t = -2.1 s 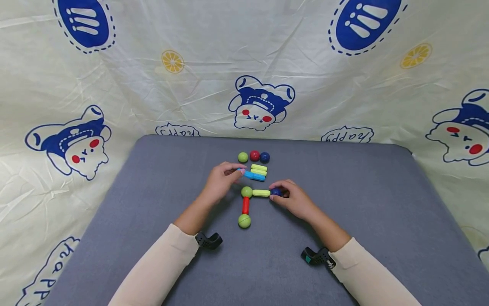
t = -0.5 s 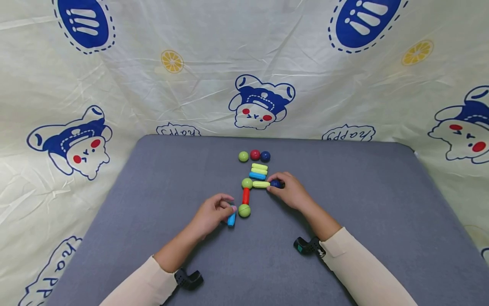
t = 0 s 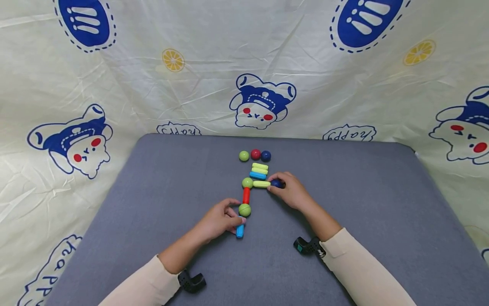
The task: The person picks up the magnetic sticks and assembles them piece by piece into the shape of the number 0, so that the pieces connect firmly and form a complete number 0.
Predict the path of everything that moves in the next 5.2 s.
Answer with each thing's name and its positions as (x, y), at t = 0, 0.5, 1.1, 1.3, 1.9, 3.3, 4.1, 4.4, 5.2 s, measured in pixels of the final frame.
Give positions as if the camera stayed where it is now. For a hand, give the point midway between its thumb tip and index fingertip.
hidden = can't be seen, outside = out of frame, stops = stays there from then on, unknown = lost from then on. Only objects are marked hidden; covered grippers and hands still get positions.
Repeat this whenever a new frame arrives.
right hand: (276, 184) (276, 184) (276, 185) (276, 184) (276, 184) (273, 168) (272, 154) (272, 156) (276, 154)

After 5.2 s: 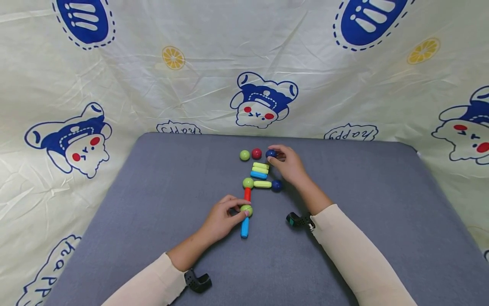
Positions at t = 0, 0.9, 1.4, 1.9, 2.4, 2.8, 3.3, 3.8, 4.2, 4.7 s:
dark blue magnetic ball: (272, 155) (266, 167) (265, 178) (261, 196) (252, 223) (246, 240) (245, 244) stops
right hand: (277, 153) (272, 166) (270, 177) (265, 194) (258, 222) (253, 238) (251, 242) (252, 242) (251, 241) (253, 236)

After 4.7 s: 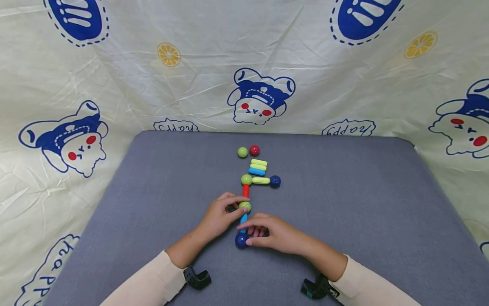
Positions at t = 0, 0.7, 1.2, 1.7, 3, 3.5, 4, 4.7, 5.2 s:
light blue magnetic stick: (257, 172) (257, 172) (257, 172) (256, 172) (261, 171) (266, 190) (265, 215) (257, 234) (258, 235)
right hand: (251, 233) (268, 190) (265, 172) (265, 171) (269, 172) (274, 190) (272, 215) (265, 234) (264, 234)

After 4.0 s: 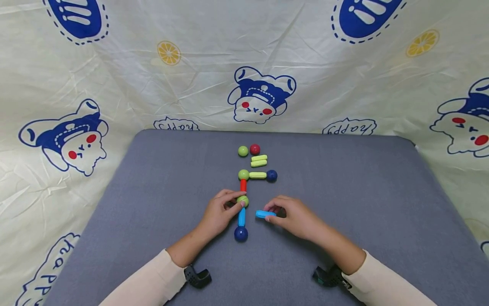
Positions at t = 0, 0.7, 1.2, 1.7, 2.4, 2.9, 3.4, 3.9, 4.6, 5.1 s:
light blue magnetic stick: (266, 214) (258, 233) stops
left hand: (254, 197) (254, 197) (254, 197) (254, 197) (251, 200) (249, 214) (253, 228) stops
right hand: (272, 214) (265, 233) (265, 233) (265, 233) (265, 233) (265, 233) (265, 233) (265, 225) (272, 164) (269, 151)

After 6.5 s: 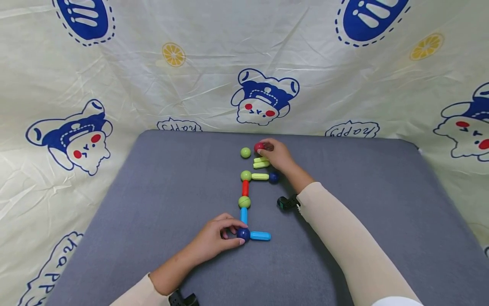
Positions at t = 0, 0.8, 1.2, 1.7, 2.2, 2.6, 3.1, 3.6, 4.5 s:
red magnetic ball: (260, 148) (268, 152) (271, 170) (276, 195) (279, 223) (281, 234) stops
left hand: (254, 233) (254, 232) (254, 233) (254, 232) (254, 232) (254, 232) (254, 232) (254, 232) (249, 220)
right hand: (268, 147) (276, 152) (279, 170) (284, 194) (287, 222) (287, 233) stops

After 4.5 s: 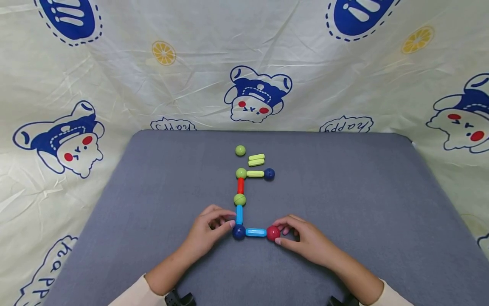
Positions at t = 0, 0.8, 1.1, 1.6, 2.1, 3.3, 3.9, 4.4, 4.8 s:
yellow-green magnetic stick: (256, 162) (256, 162) (256, 162) (256, 162) (257, 162) (255, 156) (259, 172) (265, 190) (269, 202)
left hand: (244, 218) (248, 173) (255, 164) (260, 161) (262, 163) (260, 157) (268, 165) (273, 181) (278, 194)

